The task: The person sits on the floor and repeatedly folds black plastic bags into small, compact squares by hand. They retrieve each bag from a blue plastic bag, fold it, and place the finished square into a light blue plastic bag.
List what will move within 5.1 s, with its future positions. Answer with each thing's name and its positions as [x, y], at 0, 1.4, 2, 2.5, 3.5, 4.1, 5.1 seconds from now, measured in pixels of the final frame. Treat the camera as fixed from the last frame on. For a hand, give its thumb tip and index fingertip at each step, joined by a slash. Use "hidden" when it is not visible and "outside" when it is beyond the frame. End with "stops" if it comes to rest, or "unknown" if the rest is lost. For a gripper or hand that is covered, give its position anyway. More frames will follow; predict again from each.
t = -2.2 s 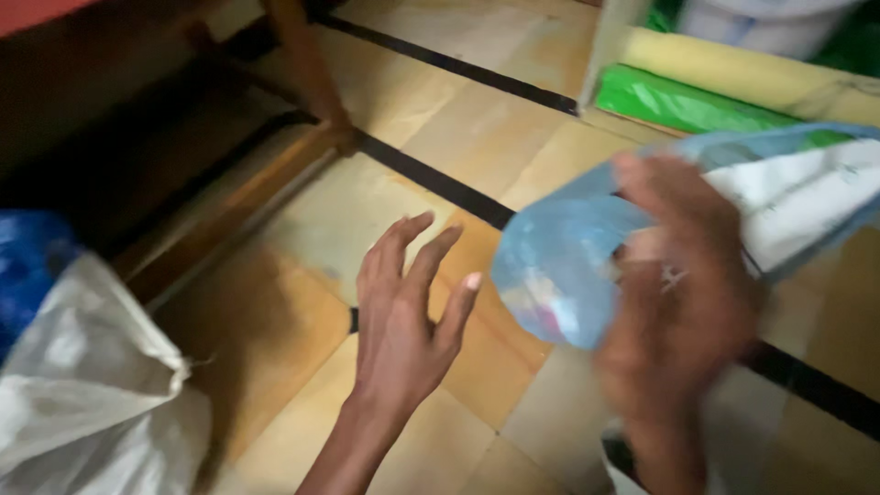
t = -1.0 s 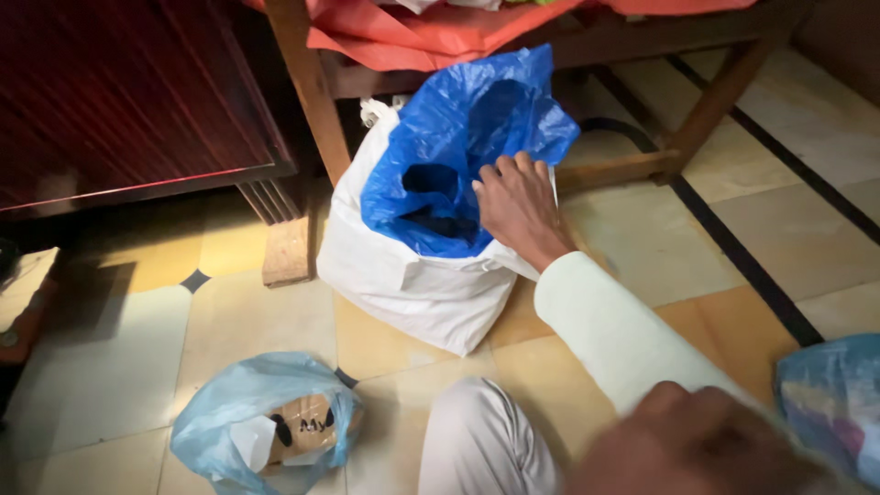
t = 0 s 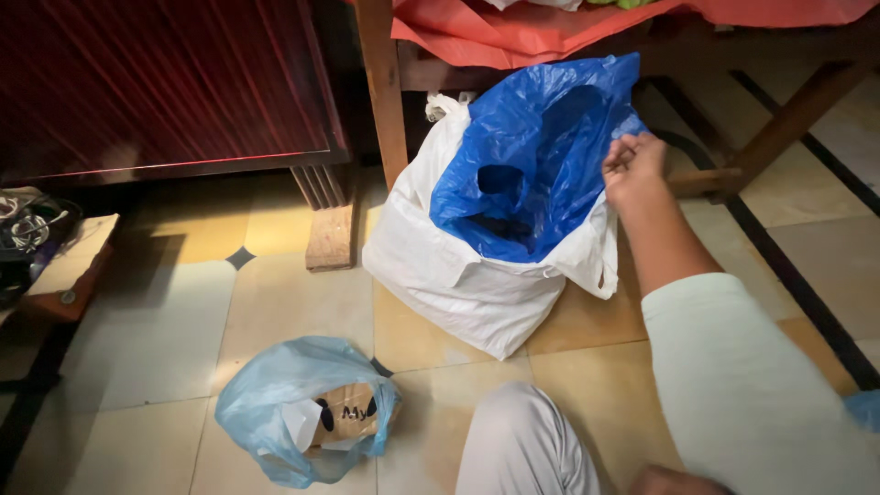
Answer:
black plastic bag: hidden [522, 209] [645, 251] [784, 368] [787, 364] [760, 380] [760, 373]
dark blue plastic bag: [533, 158] [525, 172] [564, 169] stops
left hand: [724, 492]/[732, 472] [480, 257]/[471, 184] [650, 273]/[653, 230] [775, 375]/[768, 356] [749, 403]/[748, 384] [760, 383]/[739, 349] [713, 329]/[696, 324]
right hand: [641, 135]/[630, 140] [550, 194]/[549, 190] [664, 254]/[656, 233] [814, 402]/[822, 379] [788, 399]/[776, 392] [776, 403]/[772, 402] [826, 397]/[799, 392]

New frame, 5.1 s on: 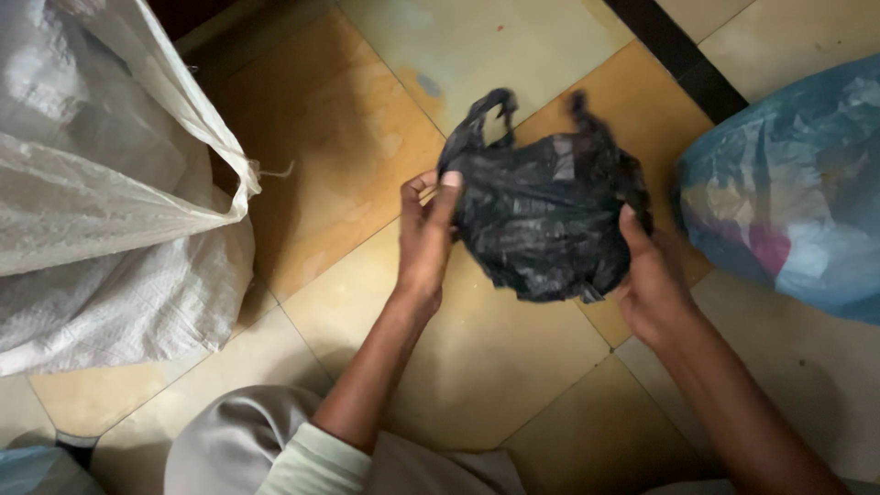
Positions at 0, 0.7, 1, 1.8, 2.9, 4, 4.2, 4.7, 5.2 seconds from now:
black plastic bag: [543, 213] [536, 175] [550, 192] [396, 115] [413, 116] [418, 127] [419, 125] [415, 111] [398, 116]
left hand: [458, 187]/[446, 181] [472, 221]/[434, 174] [481, 226]/[489, 192] [355, 171]/[322, 101] [369, 162]/[335, 93] [372, 167]/[347, 98] [376, 167]/[349, 95] [363, 165]/[334, 91] [353, 166]/[319, 93]
right hand: [626, 208]/[603, 203] [623, 241]/[640, 203] [628, 218]/[640, 214] [429, 488]/[401, 418] [480, 233]/[500, 194] [642, 239]/[629, 226] [630, 299]/[693, 313] [629, 234]/[656, 217] [589, 231]/[592, 224]

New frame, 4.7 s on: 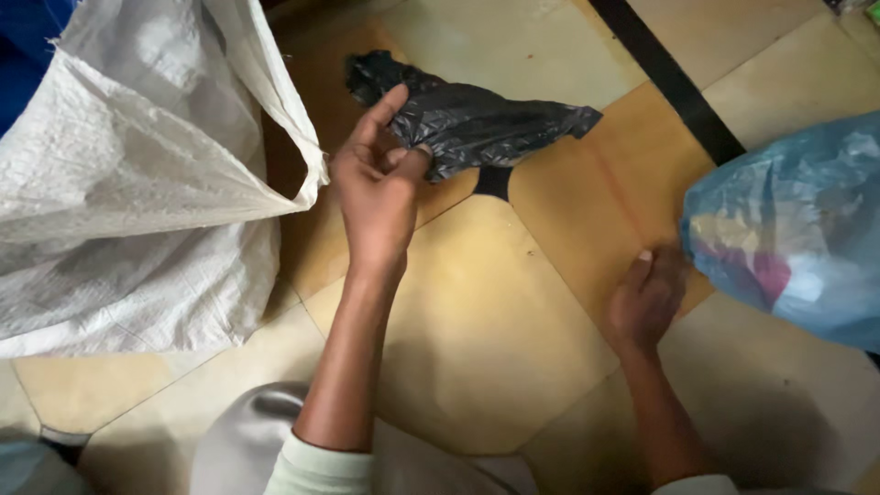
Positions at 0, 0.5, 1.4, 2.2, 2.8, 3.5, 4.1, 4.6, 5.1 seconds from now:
black plastic bag: [470, 122] [454, 126] [465, 144] [589, 251] [592, 239] [593, 291] [586, 249] [578, 234] [585, 228]
left hand: [418, 164]/[400, 97] [408, 164]/[386, 97] [428, 191]/[421, 110] [527, 258]/[517, 215] [531, 229]/[534, 223] [542, 231]/[506, 202] [526, 241]/[528, 192] [533, 249]/[527, 169] [525, 243]/[522, 165]
right hand: [631, 259]/[654, 247] [597, 252]/[597, 247] [648, 226]/[630, 217] [656, 261]/[661, 235] [667, 255]/[657, 249] [655, 252]/[648, 240] [659, 255]/[659, 225] [631, 270]/[642, 220] [639, 268]/[654, 214]

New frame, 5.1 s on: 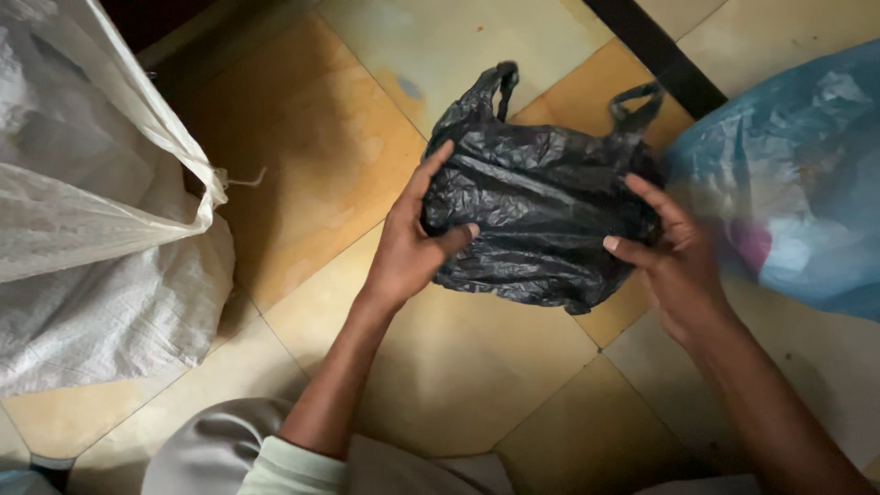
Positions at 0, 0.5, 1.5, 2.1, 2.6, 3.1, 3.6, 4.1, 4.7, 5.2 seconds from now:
black plastic bag: [539, 209] [544, 205] [535, 242] [504, 250] [492, 263] [497, 251] [489, 254] [485, 248] [502, 248] [497, 240]
left hand: [472, 234]/[456, 149] [455, 235]/[460, 176] [471, 248]/[460, 197] [429, 305]/[456, 293] [420, 306]/[424, 281] [408, 234]/[391, 245] [411, 249]/[400, 228] [472, 291]/[478, 245] [476, 300]/[421, 211] [472, 300]/[419, 212]
right hand: [606, 245]/[620, 181] [611, 247]/[627, 189] [586, 274]/[607, 245] [641, 262]/[608, 235] [583, 307]/[550, 295] [636, 241]/[627, 226] [491, 304]/[507, 237] [488, 300]/[494, 240] [533, 271]/[590, 206] [466, 254]/[511, 200]

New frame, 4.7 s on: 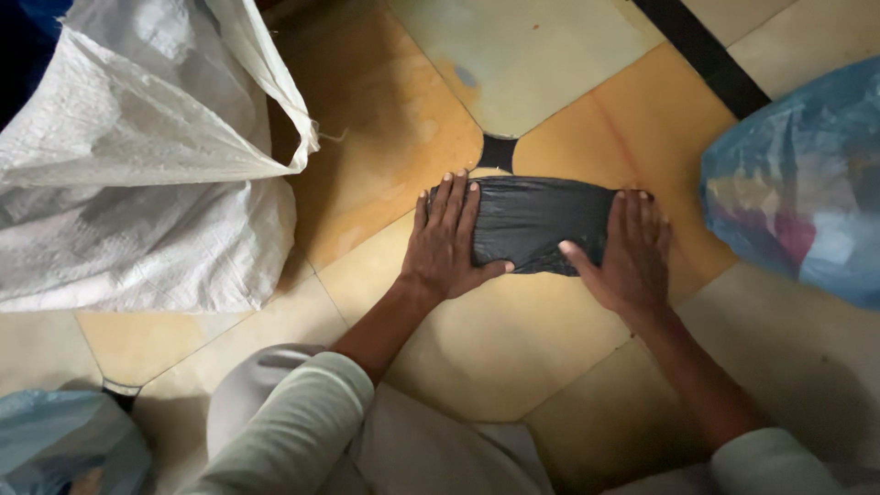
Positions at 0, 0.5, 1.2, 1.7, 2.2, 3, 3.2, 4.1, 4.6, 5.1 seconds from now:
black plastic bag: [539, 224] [536, 216] [569, 211] [549, 270] [555, 260] [561, 245] [559, 250] [561, 239] [562, 261] [556, 249]
left hand: [511, 268]/[469, 183] [507, 269]/[467, 184] [493, 224]/[421, 189] [522, 260]/[492, 228] [489, 276]/[531, 249] [518, 274]/[505, 250] [515, 272]/[508, 242] [534, 298]/[540, 272] [536, 268]/[527, 247] [535, 295]/[537, 271]
right hand: [565, 249]/[625, 193] [505, 227]/[551, 181] [615, 268]/[612, 265] [592, 272]/[598, 230] [609, 294]/[577, 256] [589, 286]/[608, 286] [589, 282]/[610, 288] [583, 313]/[572, 261] [585, 281]/[602, 256] [571, 296]/[560, 266]

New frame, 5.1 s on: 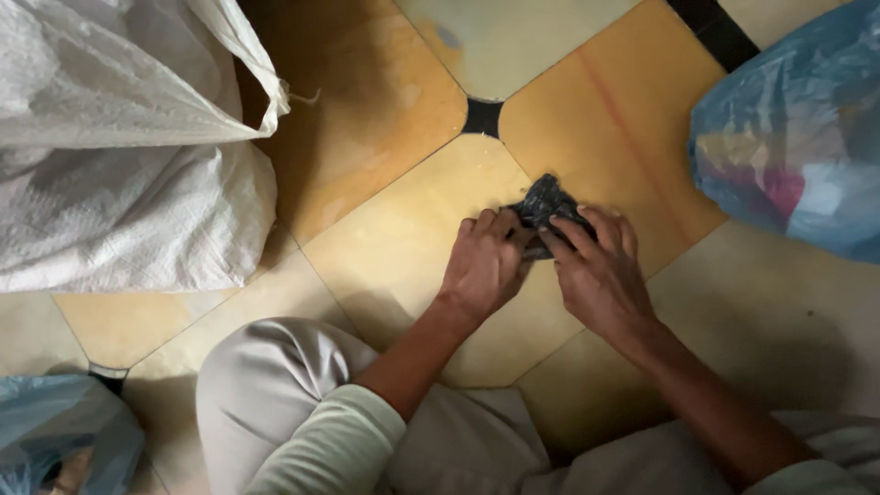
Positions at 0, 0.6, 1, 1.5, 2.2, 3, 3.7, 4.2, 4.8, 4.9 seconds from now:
black plastic bag: [547, 214] [567, 236] [555, 246] [564, 252] [561, 248] [541, 256] [543, 242] [551, 235] [554, 218] [551, 219]
left hand: [525, 263]/[527, 238] [539, 227]/[514, 211] [524, 225]/[502, 196] [545, 248]/[544, 227] [553, 240]/[546, 227] [527, 237]/[538, 220] [524, 244]/[539, 231] [543, 234]/[541, 216] [554, 241]/[542, 197] [554, 244]/[537, 195]
right hand: [563, 263]/[551, 232] [582, 238]/[584, 218] [571, 240]/[566, 227] [567, 238]/[564, 235] [570, 241]/[572, 222] [565, 241]/[554, 231] [587, 236]/[570, 230] [563, 246]/[557, 230] stops

